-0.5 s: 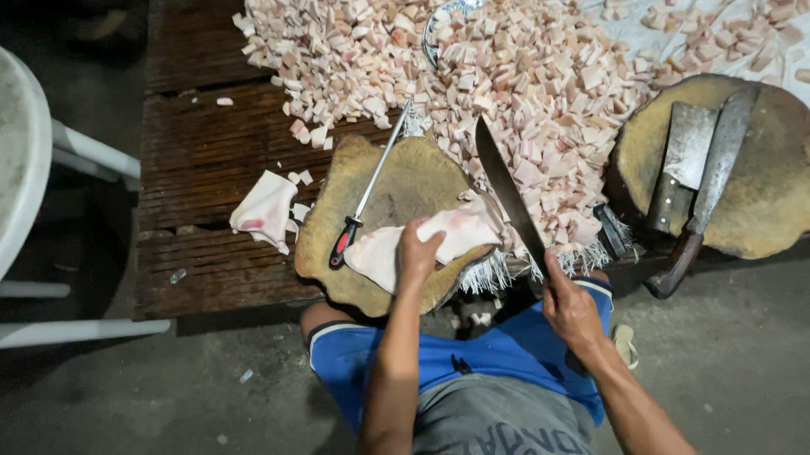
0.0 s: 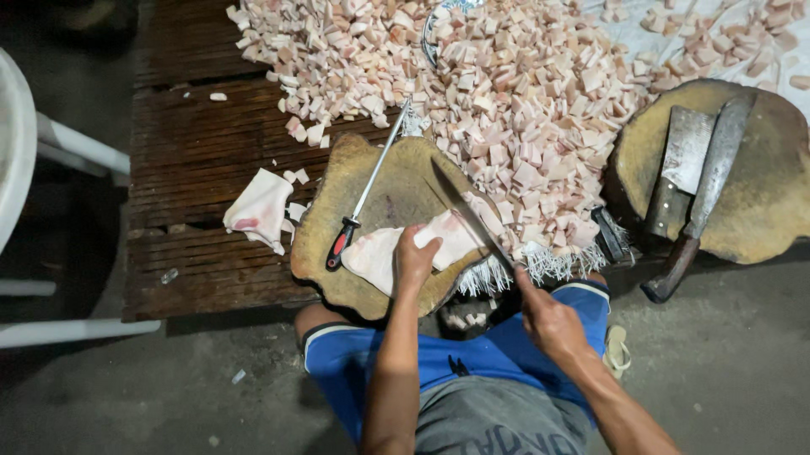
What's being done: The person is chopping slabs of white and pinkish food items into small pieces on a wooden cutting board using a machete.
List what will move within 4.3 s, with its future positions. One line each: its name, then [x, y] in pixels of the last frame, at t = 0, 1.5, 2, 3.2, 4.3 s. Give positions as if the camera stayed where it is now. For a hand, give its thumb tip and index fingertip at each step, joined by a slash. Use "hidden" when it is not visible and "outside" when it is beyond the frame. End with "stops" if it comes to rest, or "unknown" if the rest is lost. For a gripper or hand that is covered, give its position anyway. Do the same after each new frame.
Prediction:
dark long-bladed machete: [485, 236] [520, 252] [528, 252] [533, 223] [579, 179]
large white slab of pork skin: [415, 248] [393, 255] [383, 256] stops
left hand: [438, 239]/[421, 226] [387, 242]/[362, 231] [463, 236]/[449, 221] [454, 255]/[454, 232] [459, 256]/[449, 240]
right hand: [530, 312]/[523, 266] [548, 315]/[552, 280] [551, 313]/[556, 280] [555, 311]/[557, 273] [583, 295]/[606, 265]

